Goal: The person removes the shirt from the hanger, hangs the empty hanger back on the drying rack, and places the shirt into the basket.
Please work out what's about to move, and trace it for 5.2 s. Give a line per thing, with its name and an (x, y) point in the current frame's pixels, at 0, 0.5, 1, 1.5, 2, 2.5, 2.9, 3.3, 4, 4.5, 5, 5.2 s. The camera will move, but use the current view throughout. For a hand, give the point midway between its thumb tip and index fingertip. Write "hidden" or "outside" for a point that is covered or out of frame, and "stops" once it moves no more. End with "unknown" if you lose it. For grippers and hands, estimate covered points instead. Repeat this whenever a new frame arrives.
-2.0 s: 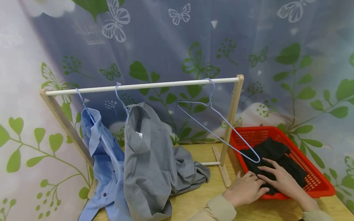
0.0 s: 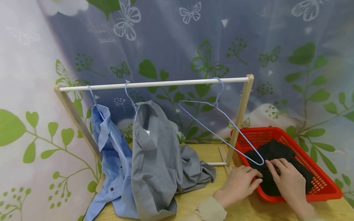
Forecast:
gray shirt: (160, 161) (160, 161) (160, 161) (160, 161) (160, 161) (163, 161) (164, 160) (166, 159) (166, 155) (172, 155) (181, 161) (184, 166)
light blue wire hanger: (136, 113) (136, 113) (136, 113) (136, 113) (136, 113) (144, 118) (146, 116) (147, 115) (149, 113) (161, 114) (173, 127) (176, 134)
left hand: (258, 175) (228, 170) (205, 165) (168, 149) (132, 145) (149, 148) (149, 148) (136, 146) (133, 147) (132, 148) stops
right hand: (262, 160) (242, 171) (217, 171) (192, 160) (164, 149) (149, 145) (160, 140) (168, 133) (174, 129) (191, 131) (204, 141) (208, 145)

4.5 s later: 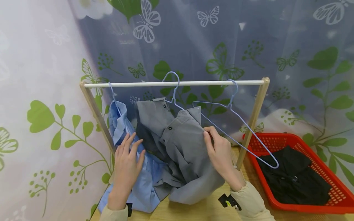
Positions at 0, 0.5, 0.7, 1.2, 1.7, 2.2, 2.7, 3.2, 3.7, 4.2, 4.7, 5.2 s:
gray shirt: (183, 153) (191, 160) (194, 165) (199, 173) (202, 176) (209, 180) (215, 180) (219, 180) (219, 179) (214, 183) (210, 184) (210, 181)
light blue wire hanger: (174, 113) (185, 127) (187, 133) (191, 152) (197, 155) (206, 162) (213, 160) (220, 156) (219, 156) (207, 163) (196, 167) (184, 158)
left hand: (145, 144) (145, 144) (144, 145) (145, 145) (145, 146) (151, 147) (177, 157) (168, 159) (167, 160) (181, 161) (184, 163) (169, 153)
right hand: (203, 131) (215, 142) (220, 146) (226, 156) (231, 159) (240, 165) (248, 164) (256, 162) (254, 162) (242, 163) (232, 167) (247, 163)

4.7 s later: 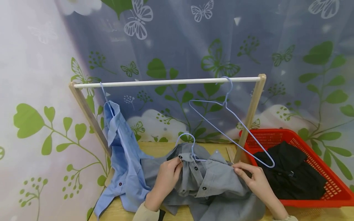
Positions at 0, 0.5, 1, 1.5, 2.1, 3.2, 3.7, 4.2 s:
gray shirt: (208, 184) (208, 180) (207, 181) (205, 182) (202, 184) (198, 183) (197, 181) (196, 180)
light blue wire hanger: (194, 167) (181, 158) (185, 163) (183, 160) (185, 162) (197, 169) (217, 163) (244, 156)
left hand: (181, 163) (165, 153) (170, 153) (167, 152) (169, 154) (180, 160) (174, 156) (163, 152)
right hand: (230, 165) (244, 161) (237, 156) (239, 167) (237, 164) (225, 169) (248, 164) (275, 160)

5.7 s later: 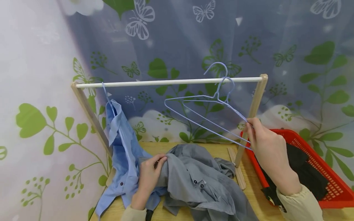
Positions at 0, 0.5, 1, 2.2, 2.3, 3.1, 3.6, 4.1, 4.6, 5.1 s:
gray shirt: (200, 182) (200, 183) (200, 183) (195, 181) (195, 181) (201, 191) (204, 195) (194, 193) stops
light blue wire hanger: (214, 114) (193, 119) (199, 117) (201, 120) stops
left hand: (168, 154) (168, 156) (171, 157) (183, 168) (183, 169) (199, 187) (202, 186) (186, 163) (165, 159) (187, 161)
right hand: (242, 125) (219, 130) (223, 135) (209, 184) (209, 187) (212, 194) (209, 183) (206, 192) stops

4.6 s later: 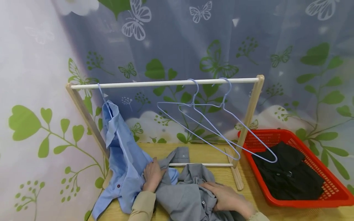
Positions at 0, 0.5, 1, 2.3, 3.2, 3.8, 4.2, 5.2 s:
gray shirt: (190, 192) (189, 193) (199, 189) (212, 187) (265, 176) (307, 159) (288, 164) (279, 167)
left hand: (163, 160) (185, 162) (198, 188) (205, 174) (253, 165) (277, 157) (271, 173) (259, 175)
right hand: (203, 193) (204, 191) (209, 180) (218, 175) (274, 164) (317, 146) (286, 161) (279, 170)

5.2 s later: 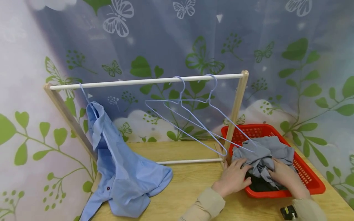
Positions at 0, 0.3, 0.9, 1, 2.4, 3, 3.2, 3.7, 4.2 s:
light blue wire hanger: (92, 109) (92, 109) (92, 109) (92, 109) (92, 109) (92, 109) (92, 109) (96, 113) (103, 108)
left hand: (247, 169) (248, 169) (246, 166) (243, 164) (158, 148) (105, 147) (103, 151) (114, 152) (103, 148)
right hand: (265, 162) (265, 160) (261, 152) (259, 154) (183, 165) (128, 148) (112, 143) (120, 137) (131, 130)

